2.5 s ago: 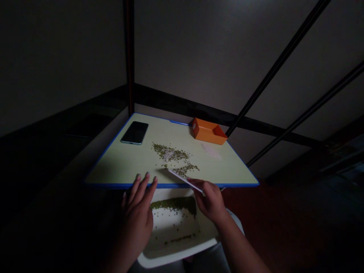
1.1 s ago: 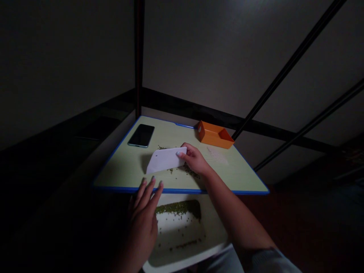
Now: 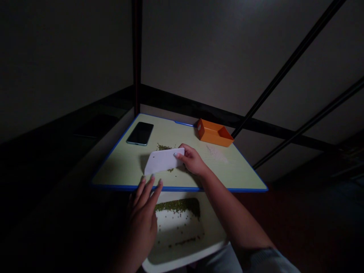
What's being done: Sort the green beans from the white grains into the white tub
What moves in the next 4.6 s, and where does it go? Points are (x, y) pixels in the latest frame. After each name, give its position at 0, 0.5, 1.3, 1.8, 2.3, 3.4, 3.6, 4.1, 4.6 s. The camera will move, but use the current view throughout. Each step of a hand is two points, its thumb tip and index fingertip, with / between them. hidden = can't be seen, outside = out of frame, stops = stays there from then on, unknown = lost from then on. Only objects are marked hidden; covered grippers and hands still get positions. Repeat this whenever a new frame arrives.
white plastic scraper: (163, 161) (165, 162) (195, 161) (195, 166) (194, 168) (191, 166) (188, 165) (185, 165) (184, 163)
right hand: (174, 154)/(181, 156) (177, 155)/(183, 158) (205, 158)/(209, 163) (204, 162)/(208, 167) (204, 164)/(208, 168) (201, 162)/(205, 166) (198, 162)/(202, 166) (195, 164)/(200, 169) (194, 162)/(199, 167)

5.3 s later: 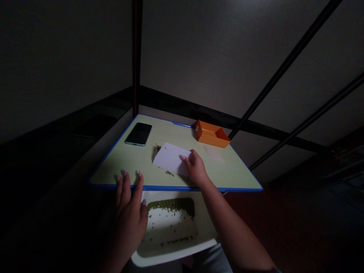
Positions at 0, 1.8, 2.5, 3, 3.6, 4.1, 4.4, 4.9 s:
white plastic scraper: (172, 159) (178, 166) (170, 170) (175, 171) (180, 171) (195, 179) (223, 176) (235, 177)
right hand: (182, 156)/(187, 159) (187, 160)/(193, 164) (180, 162)/(185, 164) (185, 164)/(191, 167) (191, 164)/(196, 168) (208, 177)/(212, 183) (236, 179)/(234, 185) (241, 185)/(238, 185)

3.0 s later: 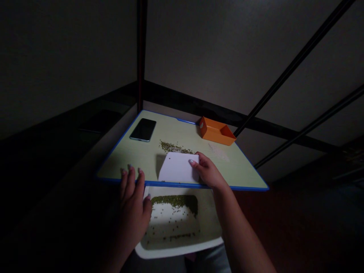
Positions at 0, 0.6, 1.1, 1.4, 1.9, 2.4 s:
white plastic scraper: (179, 168) (184, 167) (199, 176) (227, 174) (239, 175) (203, 157)
right hand: (189, 160)/(195, 164) (196, 161)/(200, 165) (213, 175)/(216, 180) (241, 178)/(239, 183) (246, 184)/(243, 183) (213, 167)/(208, 165)

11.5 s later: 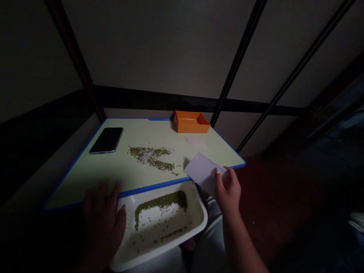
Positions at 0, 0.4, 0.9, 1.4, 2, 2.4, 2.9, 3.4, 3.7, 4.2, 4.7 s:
white plastic scraper: (204, 173) (202, 170) (196, 164) (196, 166) (197, 165) (196, 165) (195, 166) (195, 167) (195, 167) (196, 165) (201, 161)
left hand: (122, 203)/(120, 180) (121, 206)/(124, 184) (134, 205)/(129, 183) (139, 205)/(133, 183) stops
right hand: (216, 170)/(217, 172) (214, 166)/(213, 168) (206, 158)/(204, 157) (205, 158)/(202, 155) (207, 158)/(204, 155) (204, 160)/(202, 157) (205, 159)/(203, 157) (204, 160)/(201, 158) (204, 160)/(201, 157) (206, 159)/(204, 157) (210, 156)/(209, 154)

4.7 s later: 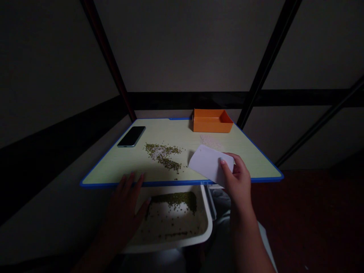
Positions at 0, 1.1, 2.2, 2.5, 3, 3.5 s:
white plastic scraper: (210, 165) (199, 171) (183, 174) (190, 167) (208, 160) (202, 153)
right hand: (221, 160)/(222, 157) (211, 170)/(211, 172) (197, 184)/(189, 177) (204, 178)/(194, 171) (218, 171)/(210, 163) (210, 163)/(205, 158)

